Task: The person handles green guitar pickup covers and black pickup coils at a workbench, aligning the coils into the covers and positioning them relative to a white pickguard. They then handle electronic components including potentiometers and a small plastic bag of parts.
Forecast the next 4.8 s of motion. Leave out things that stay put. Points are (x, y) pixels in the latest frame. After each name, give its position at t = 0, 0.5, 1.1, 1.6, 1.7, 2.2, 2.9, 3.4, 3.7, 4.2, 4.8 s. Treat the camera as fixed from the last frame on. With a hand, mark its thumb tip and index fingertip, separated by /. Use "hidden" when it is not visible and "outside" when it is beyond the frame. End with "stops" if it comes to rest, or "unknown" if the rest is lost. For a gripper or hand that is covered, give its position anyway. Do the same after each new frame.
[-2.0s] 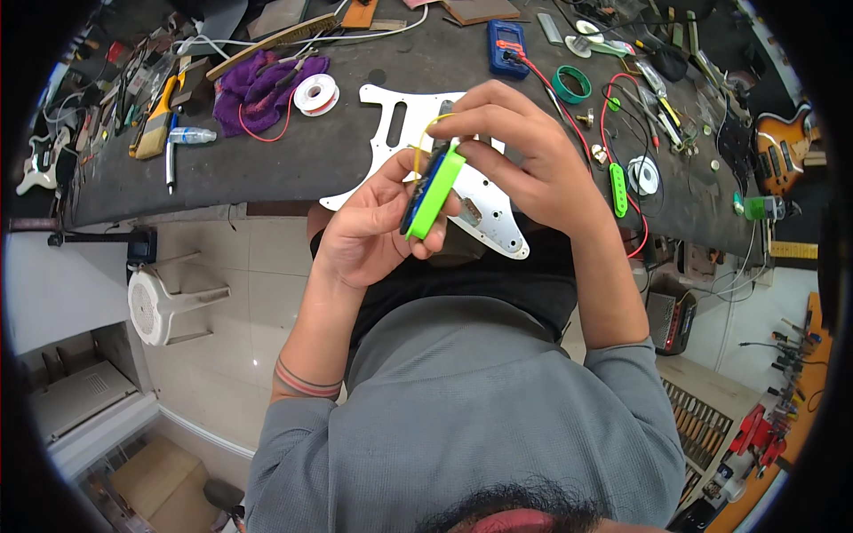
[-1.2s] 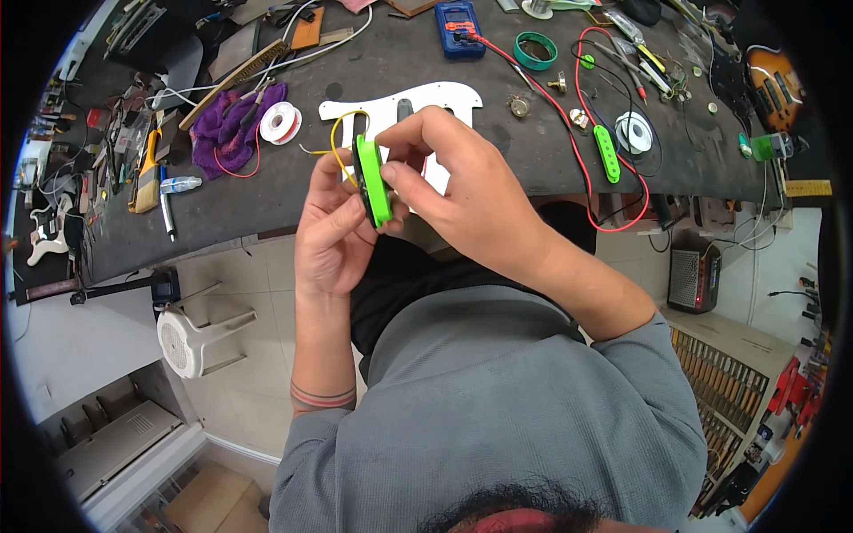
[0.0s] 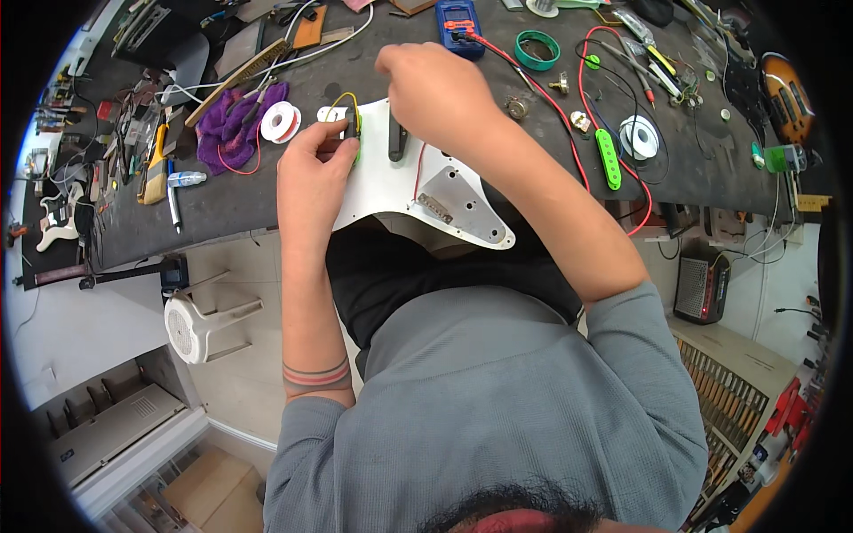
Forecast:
green pickup with yellow wire: (353, 137) (356, 133) (354, 125) (351, 128) (352, 130) (351, 125) (344, 123) (341, 114) stops
green pickup with blue wire: (608, 159) (608, 159) (608, 159) (608, 159) (608, 159) (608, 159) (608, 159) (608, 159) (608, 159) (601, 158) (569, 154)
white pickguard: (397, 168) (398, 181) (398, 172) (397, 163) (399, 165) (396, 162) (390, 155) (403, 142) (397, 138) stops
left hand: (353, 142)/(344, 125) (355, 151)/(349, 133) (354, 142)/(347, 126) (344, 123)/(343, 116) (346, 122)/(344, 117) (336, 121)/(341, 111) (330, 118)/(329, 108) (324, 111)/(321, 107) (325, 111)/(319, 112) (330, 104)/(325, 101) (569, 151)/(568, 137)
right hand: (398, 82)/(389, 77) (364, 91)/(381, 101) (371, 78)/(381, 93) (363, 82)/(367, 86) (360, 88)/(368, 90) (356, 87)/(370, 86) (473, 232)/(476, 242) (481, 208)/(492, 228) (602, 183)/(613, 191) (599, 169)/(618, 169) (578, 187)/(596, 174)

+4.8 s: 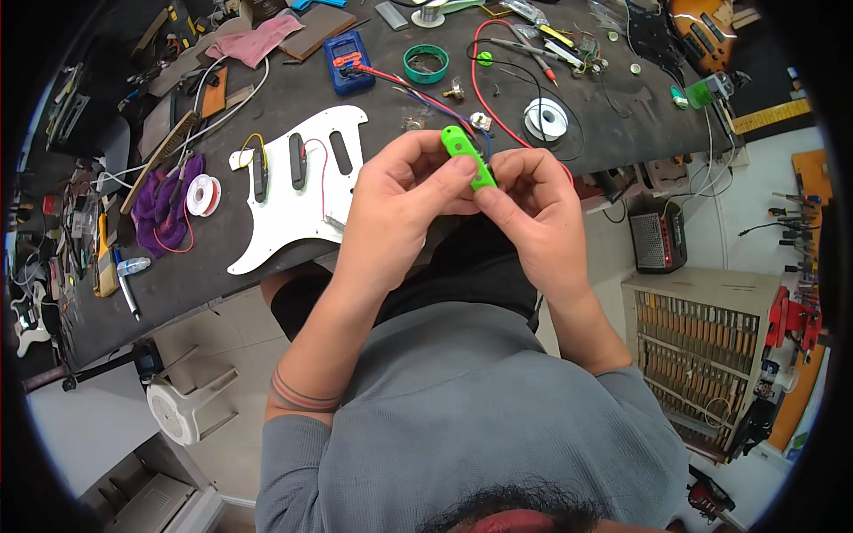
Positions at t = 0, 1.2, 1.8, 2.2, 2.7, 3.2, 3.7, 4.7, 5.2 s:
green pickup with blue wire: (468, 160) (393, 199) (396, 201) (397, 204) (412, 224) (348, 158) (336, 148) stops
left hand: (466, 157)/(466, 143) (329, 188)/(351, 196) (332, 195)/(347, 213) (333, 197)/(350, 214) (386, 252)/(382, 232) (350, 203)/(356, 182) (339, 182)/(340, 167) (336, 190)/(341, 170) (283, 194)/(286, 172)
right hand: (486, 189)/(502, 170) (446, 196)/(434, 197) (455, 190)/(438, 196) (456, 192)/(438, 197) (439, 184)/(418, 176) (346, 121)/(340, 124) (329, 123)/(325, 120) (335, 119)/(330, 119) (438, 179)/(430, 172)

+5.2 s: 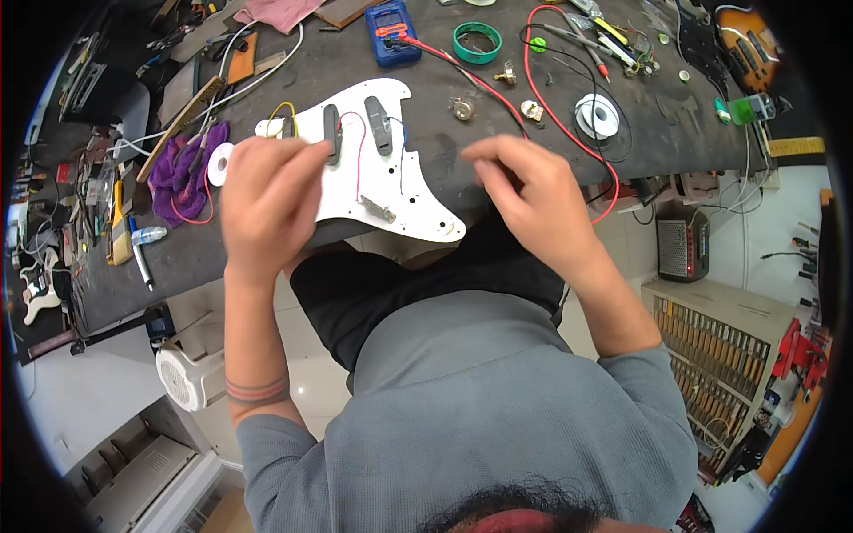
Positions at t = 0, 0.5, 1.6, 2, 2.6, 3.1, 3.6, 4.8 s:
small clear plastic bag: hidden hidden outside outside (445, 217) (461, 250) (465, 232) (477, 243)
metal washers and nuts: hidden hidden hidden (577, 2) (448, 224) (456, 231) (464, 237) hidden
left hand: (312, 171)/(317, 147) outside (348, 240)/(332, 224) (334, 219)/(327, 211) (433, 206)/(436, 209) (452, 249)/(443, 236) (444, 235)/(429, 236) (468, 250)/(464, 252)
right hand: (482, 166)/(474, 158) (493, 168)/(487, 156) (573, 4)/(571, 1) outside (469, 239)/(482, 224) (478, 259)/(475, 241) (484, 263)/(494, 257) (485, 262)/(500, 260)

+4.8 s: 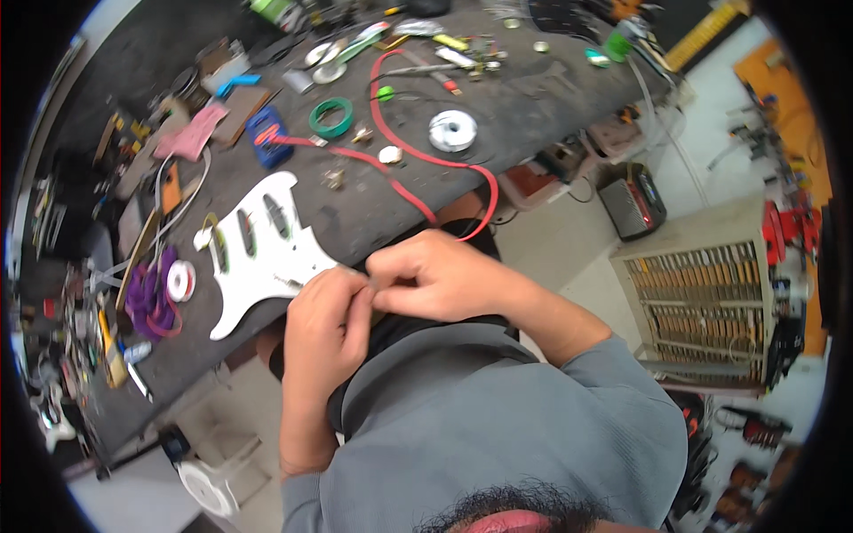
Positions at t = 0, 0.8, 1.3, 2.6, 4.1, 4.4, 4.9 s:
small clear plastic bag: (372, 284) (366, 215) (363, 186) (243, 153) (242, 164) stops
metal washers and nuts: hidden (349, 223) (370, 196) hidden (361, 181) stops
round metal potentiometer: (391, 156) (391, 156) (391, 156) (391, 156) (392, 146) (381, 144) (354, 196)
left hand: (367, 293)/(362, 295) (336, 235)/(339, 224) (335, 179)/(331, 174) (228, 157)/(228, 153) (204, 316)/(194, 310) stops
right hand: (385, 297)/(399, 292) (382, 210)/(369, 208) (382, 187)/(349, 180) (365, 192)/(362, 184) (401, 142)/(393, 133) (396, 137)/(382, 133) (369, 191)/(348, 199)

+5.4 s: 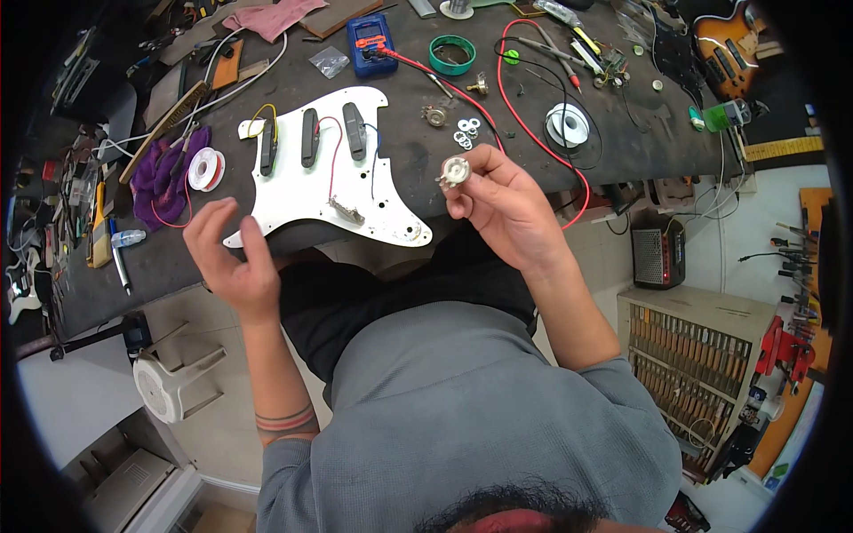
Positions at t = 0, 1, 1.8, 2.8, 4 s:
round metal potentiometer: (454, 171) (405, 223) (405, 228) (410, 229) (417, 226)
left hand: (246, 216)/(231, 200) (406, 237)/(409, 202) (405, 241)/(407, 209) (409, 239)/(409, 206) (417, 243)/(408, 211)
right hand: (473, 173)/(460, 169) (606, 92)/(619, 86) (611, 84)/(620, 77) (618, 84)/(628, 69) (574, 125)/(572, 104)

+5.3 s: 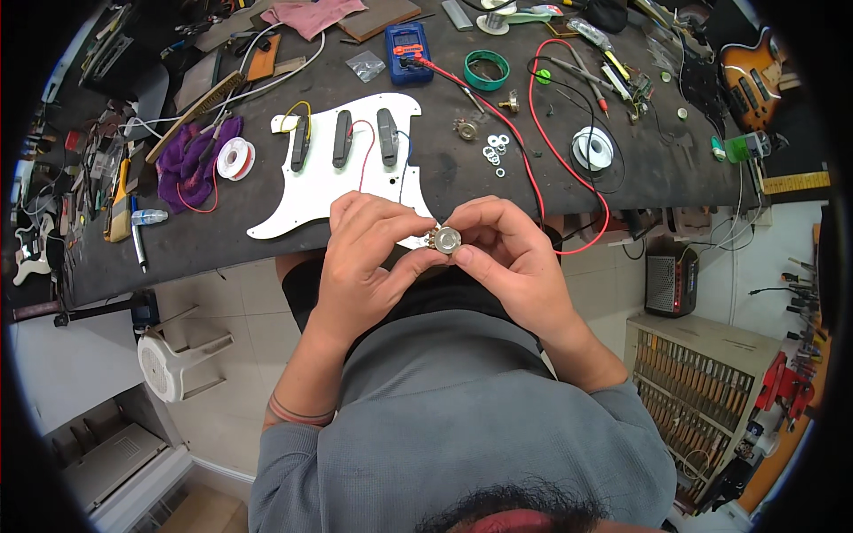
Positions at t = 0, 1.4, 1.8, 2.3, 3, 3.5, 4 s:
round metal potentiometer: (446, 240) (450, 235) (447, 260) (443, 261) (417, 241) (435, 245) (442, 260)
round metal potentiometer: (465, 129) (465, 129) (465, 129) (465, 129) (453, 124) (455, 241) hidden
left hand: (440, 255)/(428, 223) (443, 250)/(447, 220) (447, 278)/(447, 238) (457, 285)/(442, 239) (422, 244)/(433, 226) (450, 256)/(454, 248) (459, 283)/(449, 255)
right hand: (461, 250)/(453, 221) (464, 222)/(450, 223) (457, 232)/(449, 255) (457, 248)/(443, 257) (458, 140)/(465, 121) (468, 260)/(456, 236) (462, 257)/(478, 251)

